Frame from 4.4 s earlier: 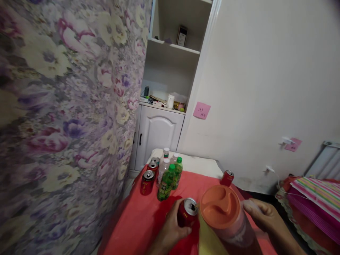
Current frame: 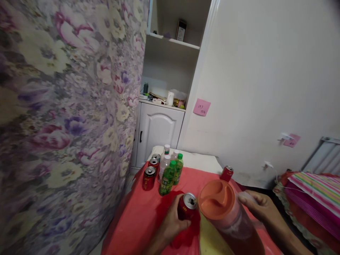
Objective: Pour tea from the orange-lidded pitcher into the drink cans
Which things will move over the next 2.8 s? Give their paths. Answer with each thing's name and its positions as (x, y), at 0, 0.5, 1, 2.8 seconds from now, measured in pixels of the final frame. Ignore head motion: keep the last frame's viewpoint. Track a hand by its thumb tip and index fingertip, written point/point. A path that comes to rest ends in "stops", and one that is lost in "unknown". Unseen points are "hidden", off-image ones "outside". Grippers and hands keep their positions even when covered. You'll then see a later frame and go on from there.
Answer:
orange-lidded pitcher: (228, 218) (228, 219) (228, 219) (225, 208)
red drink can: (187, 208) (187, 208) hidden (188, 200)
right hand: (238, 195)/(249, 208) (238, 195)/(251, 208) (237, 196)/(249, 210) (249, 203)/(250, 216)

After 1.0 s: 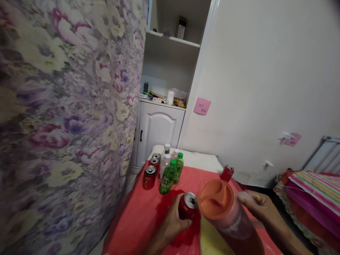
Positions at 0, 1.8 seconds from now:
orange-lidded pitcher: (228, 218) (226, 207)
right hand: (237, 195)/(250, 210) (249, 202)/(250, 215)

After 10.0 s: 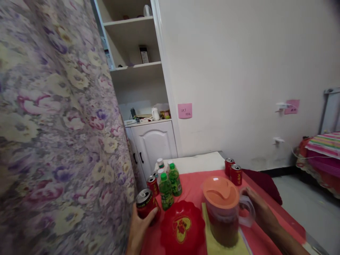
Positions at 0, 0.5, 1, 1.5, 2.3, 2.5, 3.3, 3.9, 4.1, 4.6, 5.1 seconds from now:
orange-lidded pitcher: (223, 211) (223, 211) (222, 209) (222, 210) (219, 211) (218, 213) (214, 226) (208, 226) stops
red drink can with black band: (146, 205) (177, 207) (183, 208) (180, 211) (179, 214) (178, 215) (178, 224) stops
left hand: (157, 206)/(147, 199) (184, 212)/(174, 197) (189, 215)/(178, 196) (184, 219)/(177, 199) (184, 225)/(178, 201) (182, 228)/(179, 202) (184, 243)/(182, 208) (183, 245)/(181, 208) stops
right hand: (246, 189)/(242, 201) (247, 198)/(243, 210) (242, 197)/(244, 211) (241, 196)/(245, 210) (235, 198)/(240, 210) unknown

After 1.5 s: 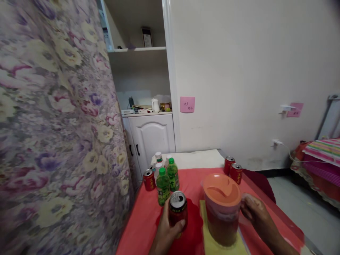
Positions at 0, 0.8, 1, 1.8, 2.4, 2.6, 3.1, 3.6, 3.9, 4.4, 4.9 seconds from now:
orange-lidded pitcher: (223, 210) (220, 210) (219, 213) (216, 228) (212, 229) (211, 230) (212, 230) (213, 229) (214, 229) (216, 229) (217, 227)
red drink can with black band: (178, 208) (177, 211) (176, 213) (176, 223) stops
left hand: (182, 218)/(174, 195) (182, 224)/(176, 198) (180, 227)/(177, 198) (183, 244)/(181, 206) (181, 246)/(179, 206) (181, 246)/(179, 205) (182, 246)/(179, 206) (181, 247)/(179, 207) stops

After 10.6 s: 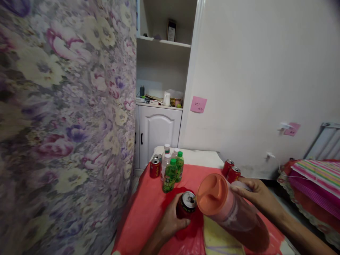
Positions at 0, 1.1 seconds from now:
orange-lidded pitcher: (230, 211) (220, 210)

